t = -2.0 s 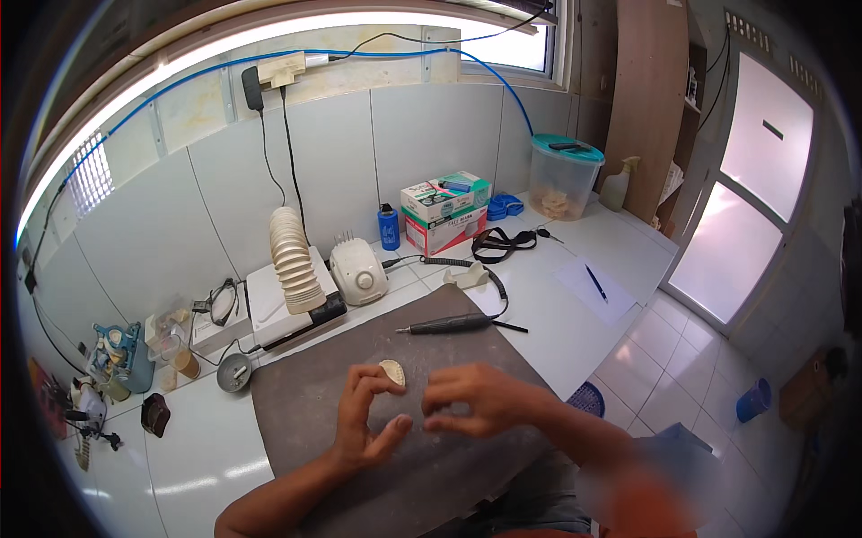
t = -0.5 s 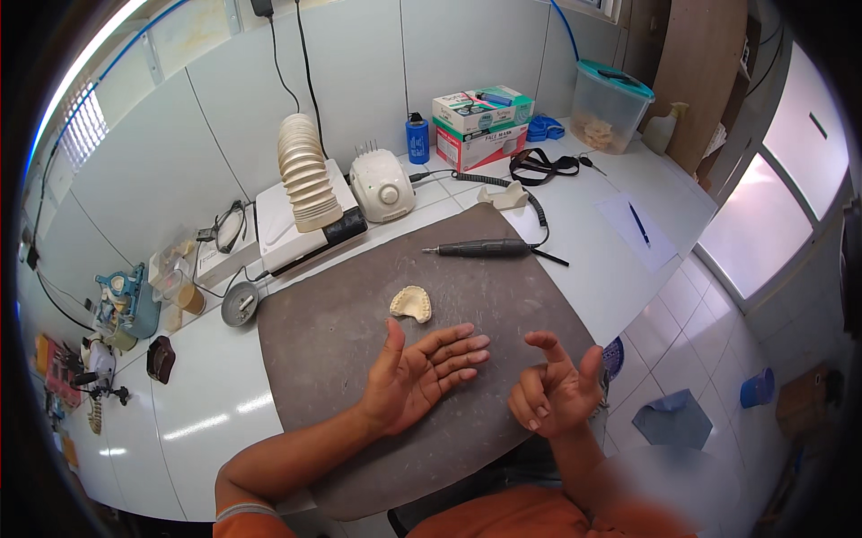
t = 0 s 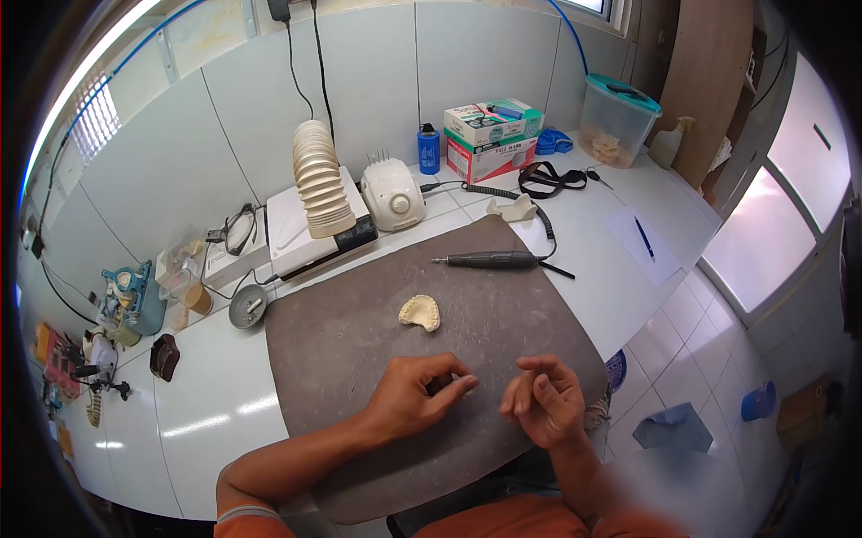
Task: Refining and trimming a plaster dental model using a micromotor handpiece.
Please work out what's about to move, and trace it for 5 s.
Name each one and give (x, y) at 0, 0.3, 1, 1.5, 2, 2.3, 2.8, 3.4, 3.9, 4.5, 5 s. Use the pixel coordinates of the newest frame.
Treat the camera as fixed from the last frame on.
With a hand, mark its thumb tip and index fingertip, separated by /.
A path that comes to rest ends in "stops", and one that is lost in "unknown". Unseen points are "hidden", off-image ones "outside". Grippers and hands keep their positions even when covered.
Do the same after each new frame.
cream plaster dental model: (420, 312) (420, 312) (420, 312) (427, 311) (430, 261) (421, 254) (426, 258) (425, 260) (431, 264) stops
dark gray micromotor handpiece: (489, 260) (489, 260) (489, 260) (489, 260) (489, 260) (489, 260) (489, 260) (485, 253) (485, 280) stops
left hand: (474, 380)/(470, 374) (466, 382)/(471, 373) (439, 347)/(405, 287) (440, 340)/(420, 290) (443, 301)/(426, 254) (438, 298)/(416, 252) (443, 305)/(423, 256) (447, 303)/(427, 257) (456, 312)/(436, 266) stops
right hand: (536, 379)/(520, 354) (529, 380)/(513, 355) (553, 374)/(520, 398) (569, 193)/(553, 223) (523, 190)/(504, 177) (531, 198)/(527, 191) (527, 195)/(512, 209) (482, 271)/(483, 253) (474, 288)/(497, 284) stops

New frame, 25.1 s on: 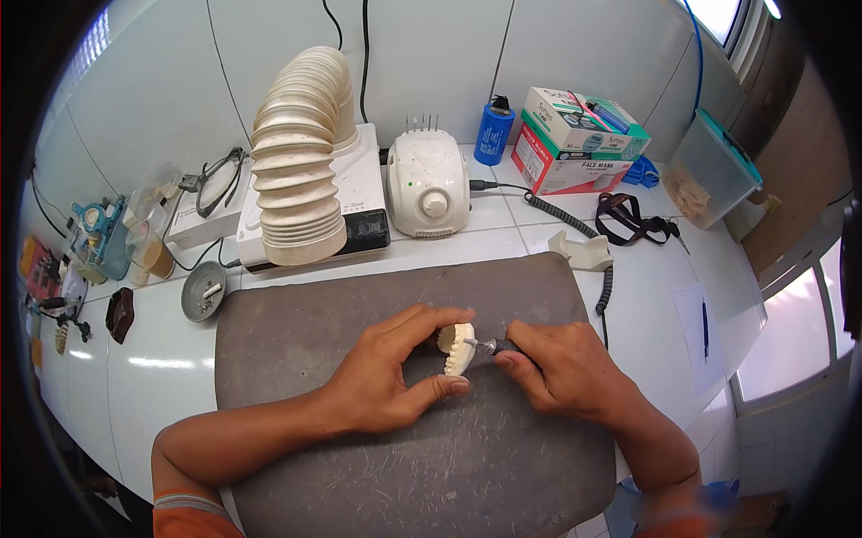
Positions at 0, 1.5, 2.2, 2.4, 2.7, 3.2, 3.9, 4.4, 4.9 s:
dark gray micromotor handpiece: (517, 348) (517, 353) (516, 355) (516, 354) (518, 350) (518, 351) (531, 330) (538, 326) (538, 328)
right hand: (494, 362)/(525, 356) (497, 362)/(527, 357) (496, 362)/(529, 357) (497, 361)/(530, 356) (497, 362)/(530, 357) (498, 360)/(528, 355) (507, 340)/(539, 340) (512, 326)/(535, 321) (512, 332)/(530, 315)

